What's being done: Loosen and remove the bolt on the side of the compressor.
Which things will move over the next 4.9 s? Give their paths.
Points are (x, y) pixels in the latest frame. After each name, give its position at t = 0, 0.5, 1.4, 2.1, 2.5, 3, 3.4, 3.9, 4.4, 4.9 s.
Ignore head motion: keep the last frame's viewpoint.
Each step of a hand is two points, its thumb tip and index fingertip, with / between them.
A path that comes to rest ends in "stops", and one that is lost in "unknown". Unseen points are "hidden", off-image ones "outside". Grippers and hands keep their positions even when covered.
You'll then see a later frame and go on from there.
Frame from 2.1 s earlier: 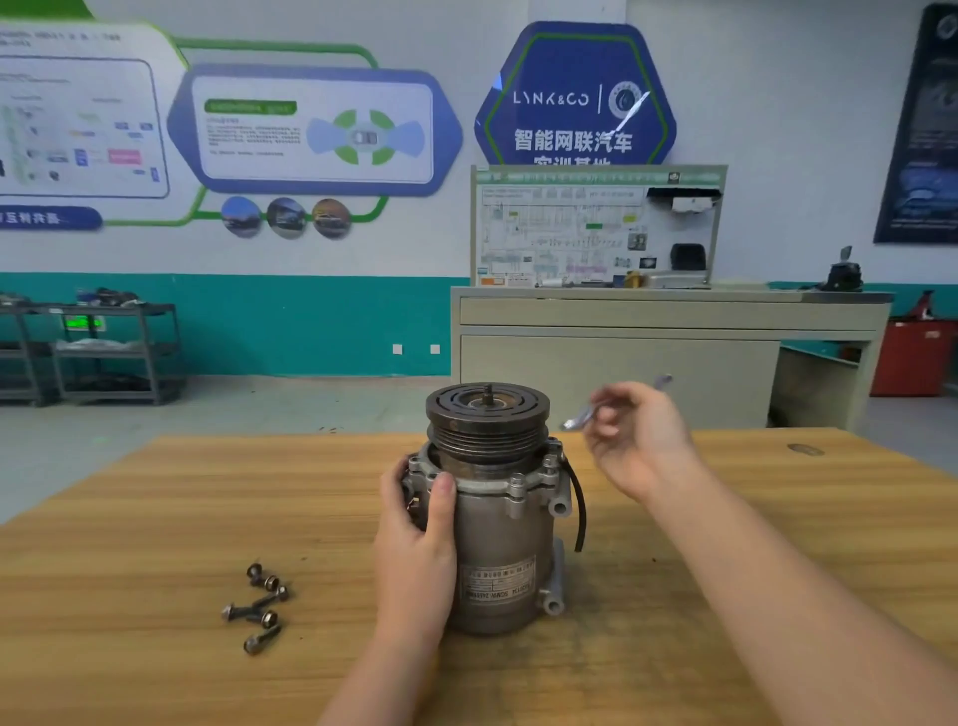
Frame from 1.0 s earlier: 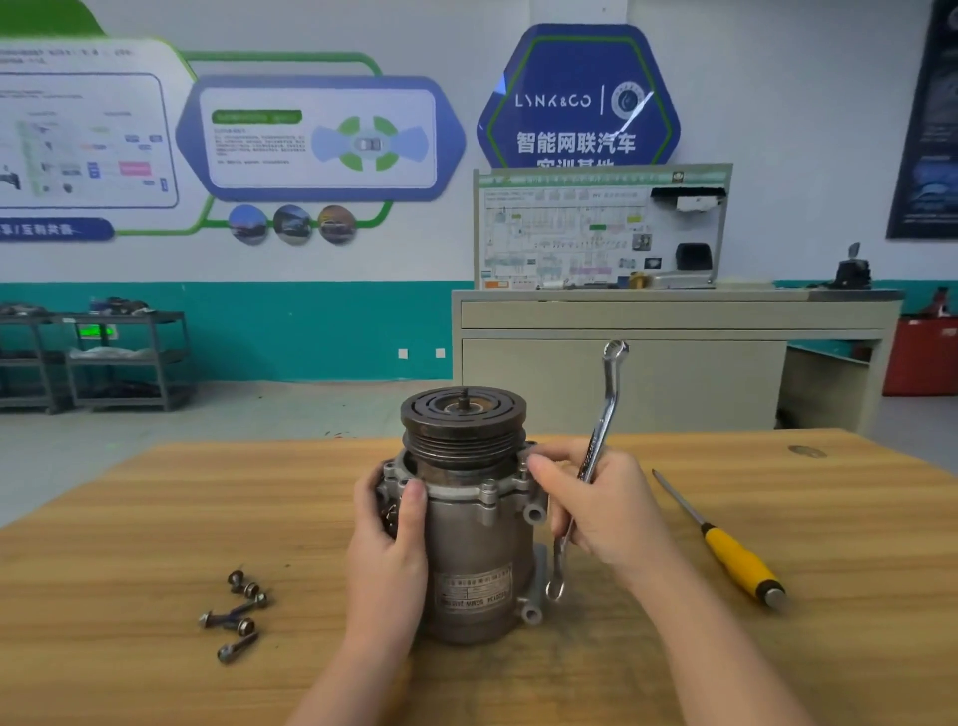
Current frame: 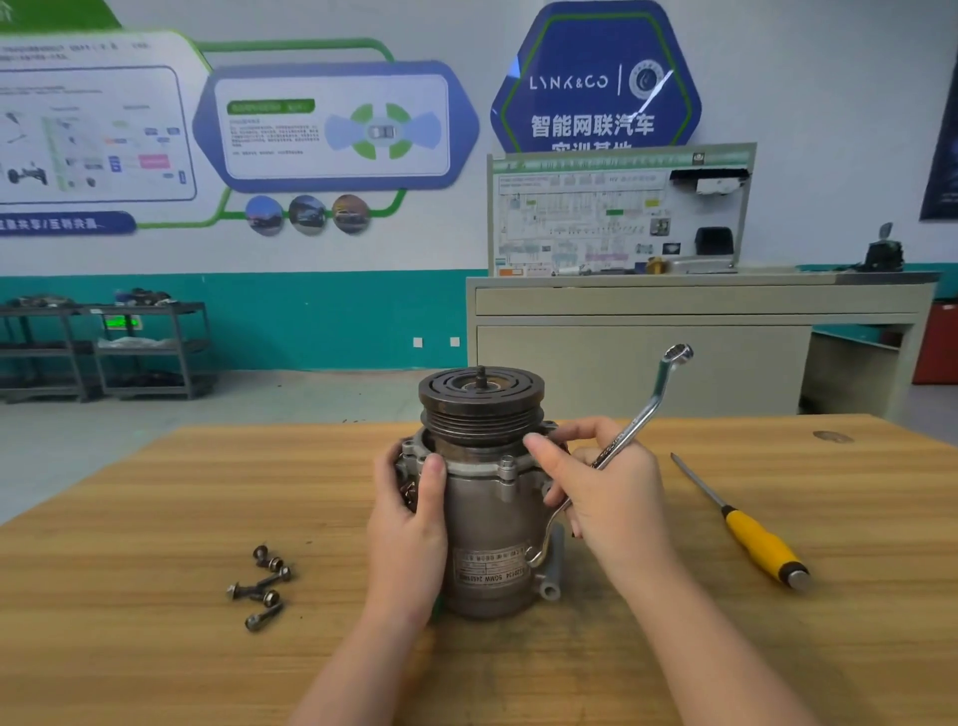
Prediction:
silver offset ring wrench: (611, 454) (612, 459) (611, 465) (608, 461) (596, 467) (574, 482) (579, 471) (663, 442) (656, 462) (665, 507)
metal compressor with pulley: (484, 495) (484, 495) (484, 495) (484, 495) (484, 495) (484, 495) (484, 495) (484, 495) (484, 495) (472, 518)
short flange bolt: (548, 430) (547, 428) (547, 430) (546, 429) (511, 451) hidden hidden hidden hidden (280, 577)
left hand: (435, 461)/(426, 438) (433, 462)/(419, 433) (436, 459)/(420, 430) (435, 459)/(418, 430) (461, 470)/(483, 458) (376, 447)/(400, 454) (279, 557)/(229, 577) (272, 544)/(280, 536) (380, 398)/(412, 399) (469, 497)/(407, 424)
right hand: (535, 435)/(548, 439) (548, 433)/(542, 434) (547, 443)/(543, 444) (535, 442)/(543, 444) (517, 455)/(510, 440) (505, 456)/(492, 445) (565, 437)/(555, 430) (650, 407)/(642, 393) (603, 427)/(604, 420) (620, 457)/(601, 423)

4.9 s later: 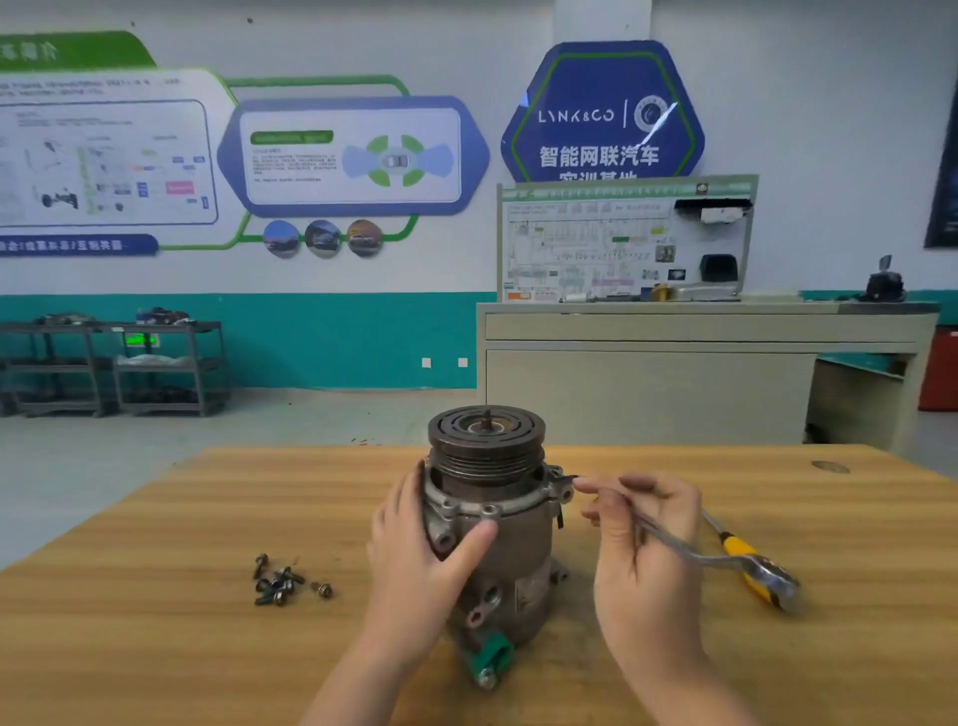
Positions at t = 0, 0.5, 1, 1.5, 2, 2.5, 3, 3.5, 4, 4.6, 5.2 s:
silver offset ring wrench: (659, 531) (623, 488) (632, 481) (676, 477) (573, 440) (593, 404) (626, 407) (451, 464) (619, 445) (638, 414) (652, 452)
metal compressor with pulley: (491, 539) (487, 538) (485, 539) (488, 537) (495, 519) stops
left hand: (492, 520)/(434, 453) (523, 513)/(401, 473) (539, 509)/(410, 489) (516, 515)/(404, 475) (493, 508)/(429, 436) (490, 510)/(420, 435) (468, 511)/(429, 445) (453, 475)/(445, 451) (485, 520)/(432, 450) stops
right hand: (621, 489)/(606, 459) (575, 457)/(590, 450) (604, 449)/(599, 429) (657, 457)/(650, 452) (563, 435)/(570, 434) (586, 393)/(585, 397) (589, 414)/(576, 412) (470, 456)/(467, 436) (615, 433)/(606, 430) (614, 401)/(601, 410) (628, 440)/(632, 430)

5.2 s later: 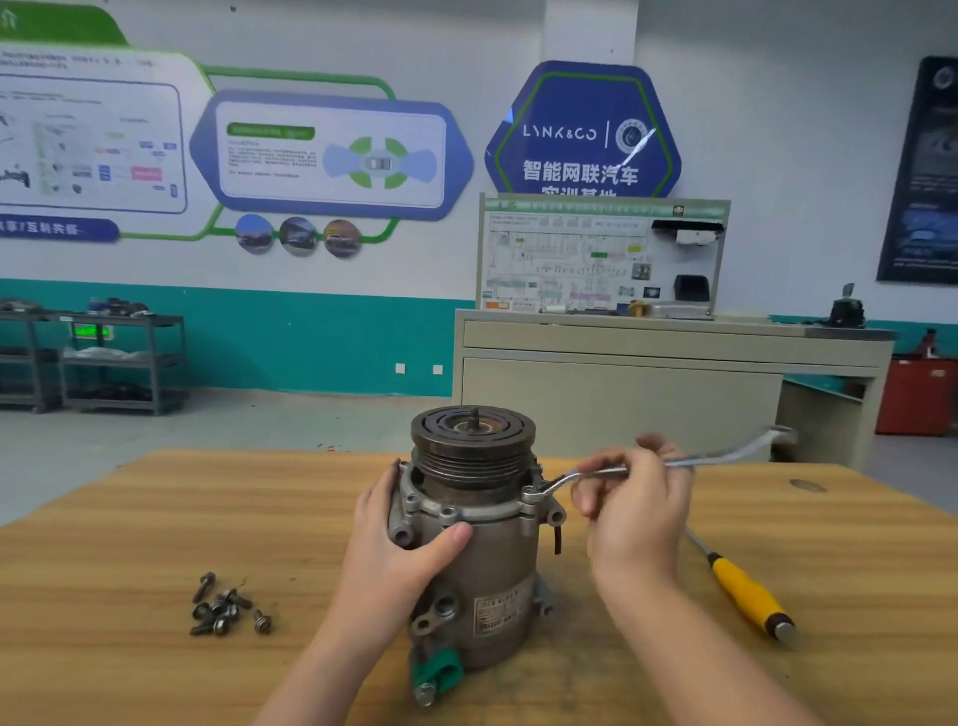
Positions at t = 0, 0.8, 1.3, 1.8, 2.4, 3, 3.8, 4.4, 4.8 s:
silver offset ring wrench: (651, 466) (639, 426) (642, 536) (603, 419) (576, 521) (677, 450) (679, 489) (665, 420) (593, 457)
left hand: (473, 535)/(407, 452) (471, 533)/(418, 449) (477, 532)/(416, 462) (469, 517)/(419, 460) (472, 535)/(416, 460) (468, 524)/(421, 464) (472, 520)/(414, 460) (482, 531)/(409, 461) (493, 531)/(402, 465)
right hand: (624, 452)/(631, 441) (595, 430)/(585, 432) (580, 483)/(551, 488) (601, 404)/(591, 413) (543, 493)/(533, 492) (633, 434)/(630, 435) (648, 455)/(626, 468) (631, 414)/(623, 416) (562, 461)/(552, 454)

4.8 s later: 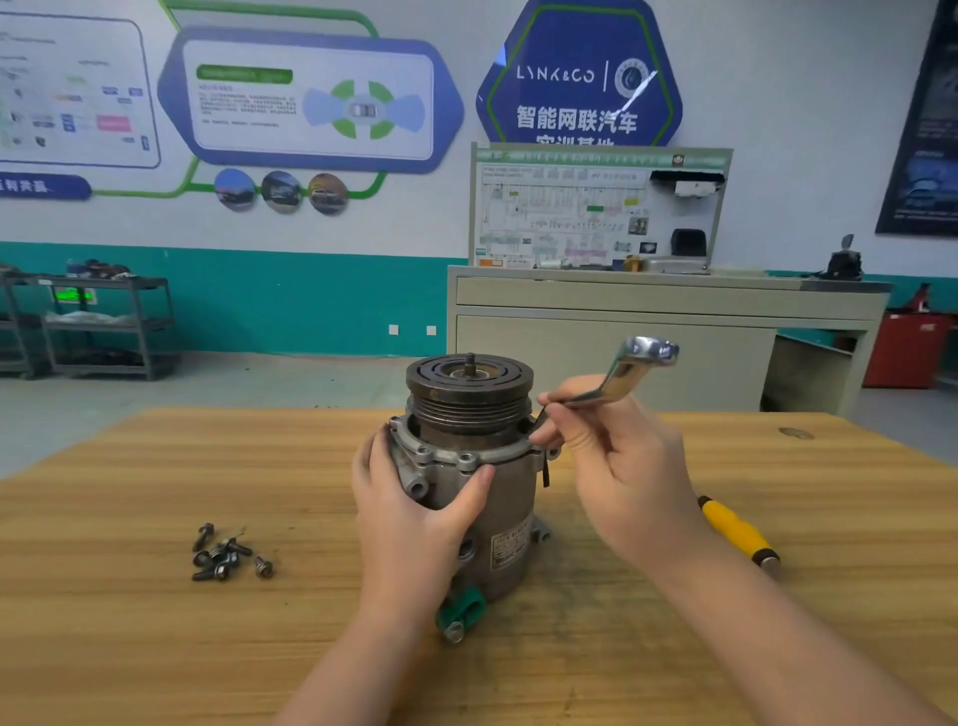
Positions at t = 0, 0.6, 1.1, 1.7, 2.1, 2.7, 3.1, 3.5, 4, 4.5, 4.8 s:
silver offset ring wrench: (590, 398) (593, 392) (684, 363) (692, 369) (669, 392) (656, 412) (677, 407) (682, 411) (654, 388) (630, 399) (611, 424)
right hand: (558, 403)/(548, 396) (586, 379)/(577, 378) (659, 354)/(646, 357) (672, 354)/(641, 363) (631, 373)/(600, 388) (645, 387)/(623, 401) (622, 374)/(616, 391) (666, 376)/(635, 386) (637, 375)/(623, 379) (583, 392)/(571, 395) (567, 407)/(552, 407)

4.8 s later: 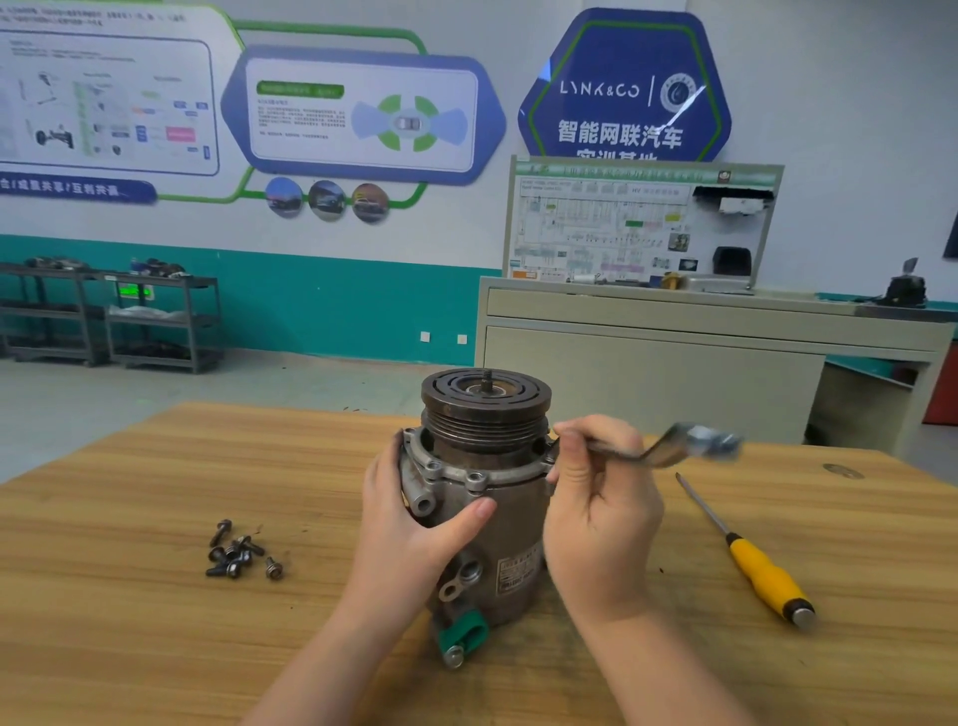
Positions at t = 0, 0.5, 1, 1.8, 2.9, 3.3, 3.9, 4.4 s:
silver offset ring wrench: (626, 454) (631, 418) (693, 410) (633, 419) (637, 429) (702, 413) (635, 420) (697, 406)
right hand: (580, 434)/(565, 431) (632, 406)/(610, 405) (631, 391)/(618, 405) (637, 403)/(616, 402) (633, 408)/(619, 412) (650, 388)/(646, 400) (619, 407)/(613, 407) (663, 382)/(650, 401)

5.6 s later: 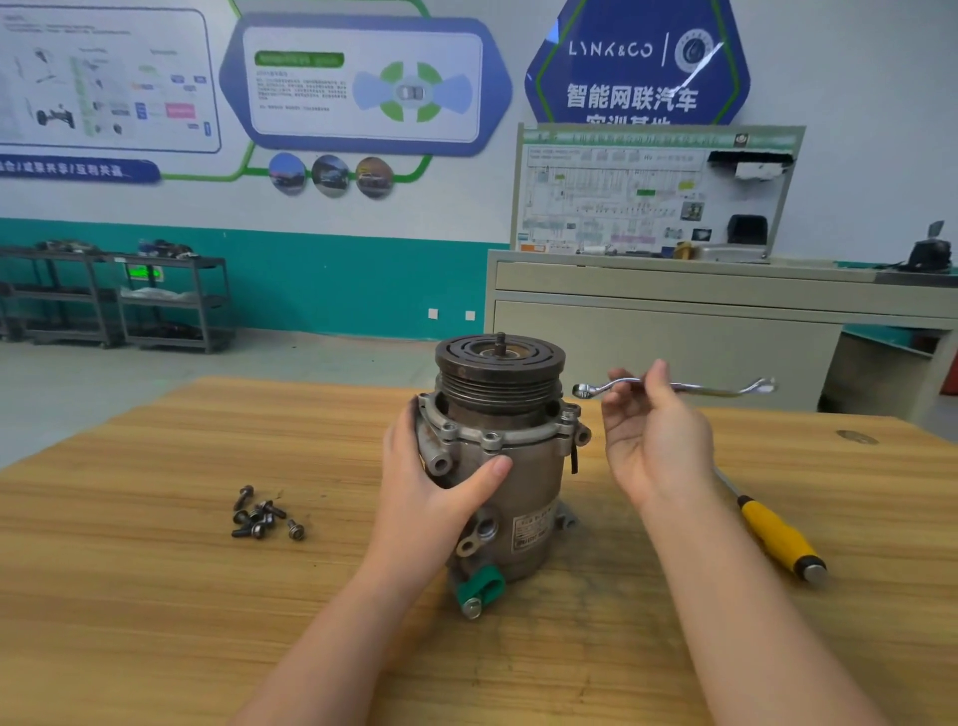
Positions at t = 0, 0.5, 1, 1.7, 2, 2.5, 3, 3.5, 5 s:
silver offset ring wrench: (674, 388) (562, 410) (629, 382) (661, 388) (718, 414) (682, 381) (714, 368) (691, 393) (684, 378)
right hand: (652, 362)/(635, 367) (539, 390)/(545, 402) (607, 372)/(600, 375) (577, 367)/(583, 385) (664, 378)/(655, 381) (670, 362)/(653, 364) (631, 349)/(637, 364) (645, 377)/(645, 375) (644, 330)/(665, 365)

